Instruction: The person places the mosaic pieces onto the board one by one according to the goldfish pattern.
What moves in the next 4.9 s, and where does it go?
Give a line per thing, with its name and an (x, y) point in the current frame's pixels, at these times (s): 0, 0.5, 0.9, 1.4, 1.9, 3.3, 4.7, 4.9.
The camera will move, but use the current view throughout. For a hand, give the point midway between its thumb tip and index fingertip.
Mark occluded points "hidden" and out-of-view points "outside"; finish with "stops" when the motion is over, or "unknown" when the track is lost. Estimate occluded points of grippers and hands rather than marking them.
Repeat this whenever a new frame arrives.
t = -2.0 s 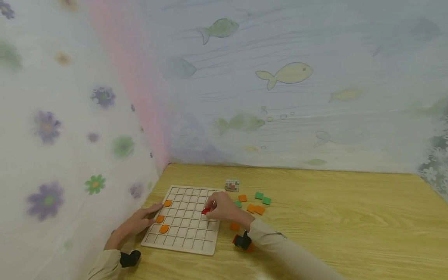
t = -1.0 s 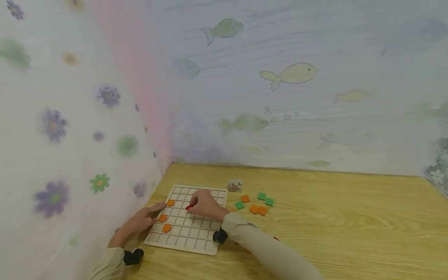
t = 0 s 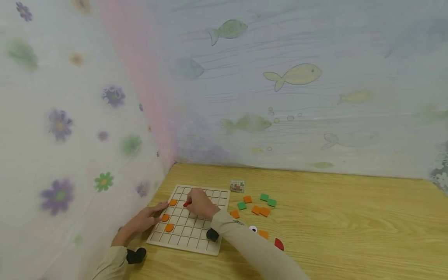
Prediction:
right hand: (186, 208) (187, 206) (190, 207) (199, 207) (215, 214) (257, 235) stops

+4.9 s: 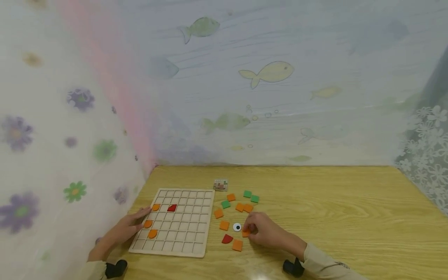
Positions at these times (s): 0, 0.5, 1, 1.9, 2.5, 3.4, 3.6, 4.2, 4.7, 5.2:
orange square mosaic piece: (246, 233) (247, 232) (236, 225) (199, 217) (175, 217) (168, 217) stops
right hand: (244, 233) (244, 233) (232, 226) (195, 219) (172, 219) (167, 217) (168, 218) (168, 218) (179, 217) (193, 220)

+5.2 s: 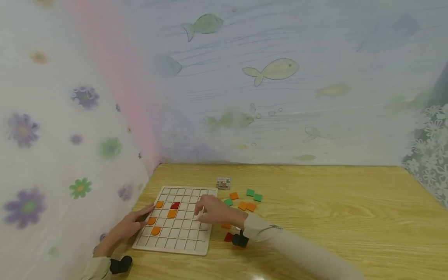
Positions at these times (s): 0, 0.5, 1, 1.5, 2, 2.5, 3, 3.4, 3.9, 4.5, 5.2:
round white eye piece: hidden hidden hidden (240, 226) (240, 230) (240, 231) (238, 231) (238, 232) (235, 231) (216, 227) (196, 224)
right hand: (195, 217) (206, 222) (221, 225) (232, 228) (236, 233) (235, 233) (232, 234) (235, 233) (232, 233) (212, 229) (193, 226)

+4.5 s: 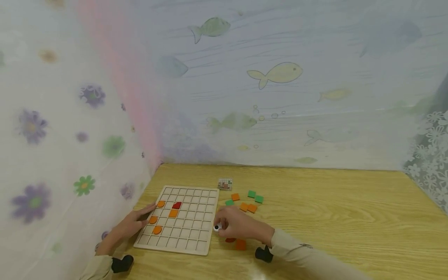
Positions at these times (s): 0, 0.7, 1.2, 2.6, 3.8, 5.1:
round white eye piece: (218, 227) (197, 224) (184, 222) (169, 222) stops
right hand: (214, 229) (194, 226) (181, 224) (169, 224) (191, 214) (233, 226)

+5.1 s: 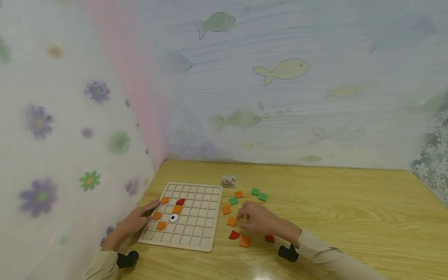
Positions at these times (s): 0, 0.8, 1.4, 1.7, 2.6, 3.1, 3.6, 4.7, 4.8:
red quarter-circle mosaic piece: (270, 238) (268, 238) (267, 238) (265, 237) (263, 236) (260, 236) (255, 234) (246, 230) (242, 229)
right hand: (236, 224) (257, 233) (263, 237) (259, 236) (256, 241) (256, 241) (253, 237) (244, 233) (240, 232)

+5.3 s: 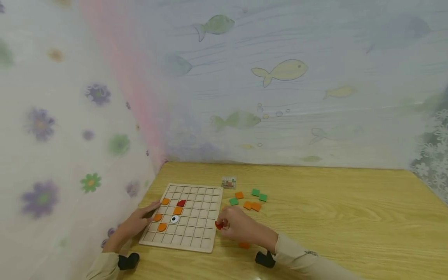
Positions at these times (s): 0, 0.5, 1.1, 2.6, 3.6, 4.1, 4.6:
red quarter-circle mosaic piece: (220, 225) (208, 225) (195, 224) (173, 227) stops
right hand: (217, 228) (205, 227) (193, 226) (172, 232) (170, 231) (179, 230) (191, 232)

